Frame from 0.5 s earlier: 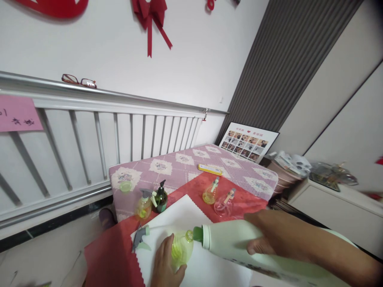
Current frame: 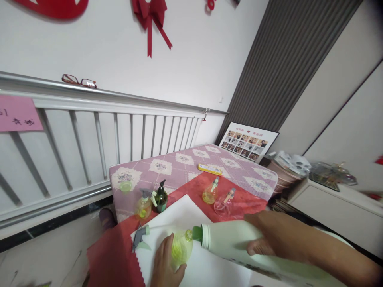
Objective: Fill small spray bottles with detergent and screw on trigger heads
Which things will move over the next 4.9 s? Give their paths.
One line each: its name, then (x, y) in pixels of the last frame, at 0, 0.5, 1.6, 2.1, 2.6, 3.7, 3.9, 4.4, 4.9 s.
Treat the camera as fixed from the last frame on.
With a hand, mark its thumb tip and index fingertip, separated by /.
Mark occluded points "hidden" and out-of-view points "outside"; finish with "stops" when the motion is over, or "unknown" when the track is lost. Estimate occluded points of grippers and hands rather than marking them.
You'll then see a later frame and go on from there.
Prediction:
pale green detergent jug: hidden (249, 245) (203, 211) stops
grey and green trigger head: (141, 238) (141, 238) (141, 238) (163, 226) (194, 209) (198, 234) (198, 235) (199, 239) (199, 242)

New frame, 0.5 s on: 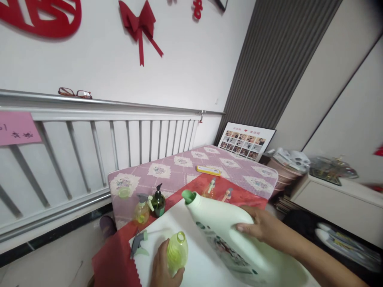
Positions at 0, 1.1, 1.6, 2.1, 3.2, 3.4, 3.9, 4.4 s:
pale green detergent jug: (239, 243) (199, 212) stops
grey and green trigger head: (139, 243) (139, 243) (159, 229) (187, 211) (195, 236) (195, 237) (195, 242) (196, 244)
right hand: (235, 225)/(231, 220) (158, 256)/(151, 247) unknown

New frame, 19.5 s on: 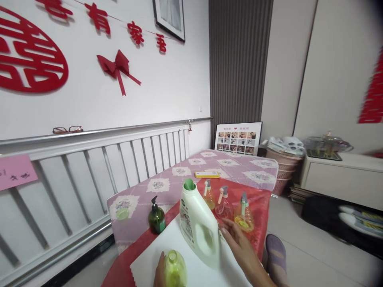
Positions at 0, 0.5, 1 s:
pale green detergent jug: (198, 225) (200, 226) (231, 255)
right hand: (222, 227)/(220, 222) (205, 224)/(206, 219) (226, 229)/(229, 227)

